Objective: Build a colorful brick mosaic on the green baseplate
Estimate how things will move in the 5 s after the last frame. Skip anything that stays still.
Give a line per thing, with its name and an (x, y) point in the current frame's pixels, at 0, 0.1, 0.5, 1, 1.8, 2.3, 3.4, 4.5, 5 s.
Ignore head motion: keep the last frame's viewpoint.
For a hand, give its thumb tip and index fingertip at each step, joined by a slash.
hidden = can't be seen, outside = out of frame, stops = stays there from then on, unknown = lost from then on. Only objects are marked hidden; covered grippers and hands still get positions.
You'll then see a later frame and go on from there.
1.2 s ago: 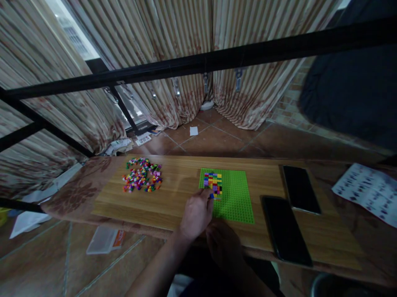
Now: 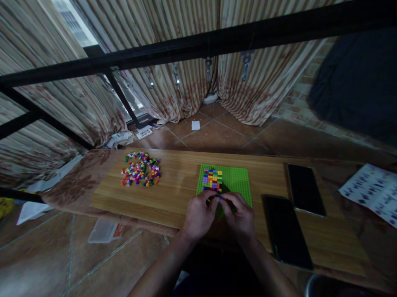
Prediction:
left hand: (217, 198)/(220, 195) (213, 197)/(216, 192) (213, 191)/(215, 190) (214, 191)/(217, 191) (214, 191)/(218, 194) (211, 189)/(214, 190) (215, 202)/(220, 189) (142, 194)/(144, 186) (143, 189)/(144, 186)
right hand: (223, 200)/(220, 197) (224, 198)/(221, 196) (222, 197)/(220, 195) (222, 197)/(221, 195) (220, 192)/(221, 190) (229, 190)/(226, 191) (221, 204)/(218, 189) (200, 225)/(197, 219) (199, 225)/(197, 220)

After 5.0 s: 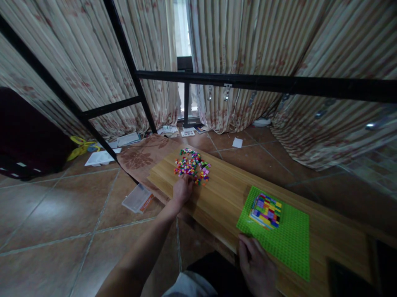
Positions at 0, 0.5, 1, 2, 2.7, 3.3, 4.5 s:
small dark green brick: hidden (243, 210) (256, 208) hidden hidden hidden hidden
left hand: (192, 182)/(193, 180) (243, 212)/(243, 211) (256, 212)/(257, 208) (270, 219)/(279, 219) (269, 217)/(274, 215) (270, 219)/(276, 219) (265, 216)/(270, 216)
right hand: (241, 245)/(237, 238) (242, 243)/(235, 238) (241, 245)/(237, 249) stops

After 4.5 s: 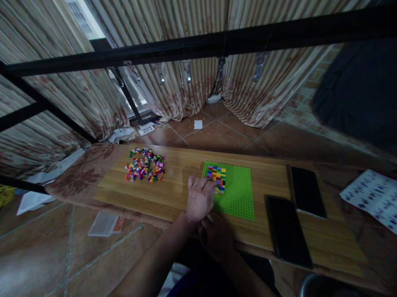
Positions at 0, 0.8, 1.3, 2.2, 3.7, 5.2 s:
left hand: (214, 188)/(218, 186) (216, 188)/(220, 186) (216, 189)/(221, 186) (218, 195)/(223, 189) (179, 190)/(182, 189) (216, 190)/(220, 191)

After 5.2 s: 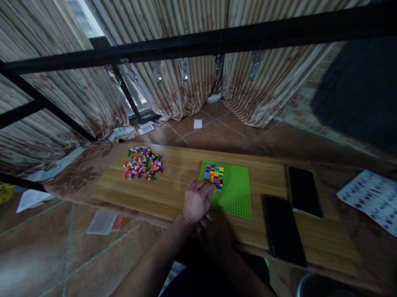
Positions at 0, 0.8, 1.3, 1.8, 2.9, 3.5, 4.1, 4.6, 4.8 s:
left hand: (213, 189)/(217, 190) (214, 188)/(218, 190) (213, 190)/(219, 189) (215, 190)/(219, 190) (216, 189)/(220, 189) (215, 185)/(218, 188) (203, 188)/(207, 181) (204, 198)/(204, 177) (206, 200)/(204, 178)
right hand: (200, 224)/(197, 227) (200, 223)/(196, 225) (199, 223)/(195, 224) (222, 206)/(218, 200) (222, 188)/(221, 185) (220, 184)/(221, 182) (224, 181)/(221, 177) (218, 187)/(221, 177) (217, 187)/(224, 178)

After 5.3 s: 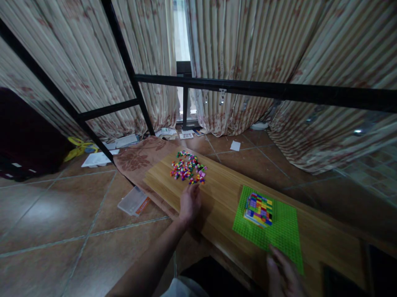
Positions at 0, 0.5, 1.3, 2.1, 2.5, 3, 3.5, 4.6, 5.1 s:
left hand: (200, 192)/(202, 185) (203, 183)/(204, 182) (238, 212)/(239, 213) (261, 216)/(265, 215) (258, 216)/(265, 212) (261, 214)/(264, 209) (258, 218)/(263, 214) (254, 220)/(266, 213) (244, 213)/(253, 203)
right hand: (269, 261)/(270, 248) (247, 262)/(244, 252) stops

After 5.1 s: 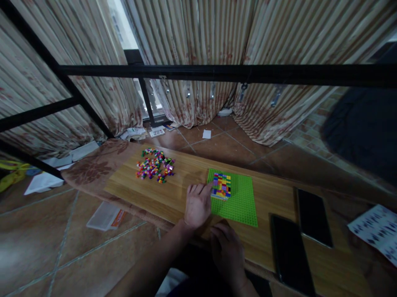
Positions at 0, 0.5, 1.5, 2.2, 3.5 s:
small orange brick: hidden hidden (159, 179) (221, 196) hidden
left hand: (208, 195)/(214, 184) (159, 194)/(162, 187) (160, 184)/(162, 181) (219, 196)/(223, 195) (220, 197)/(223, 193)

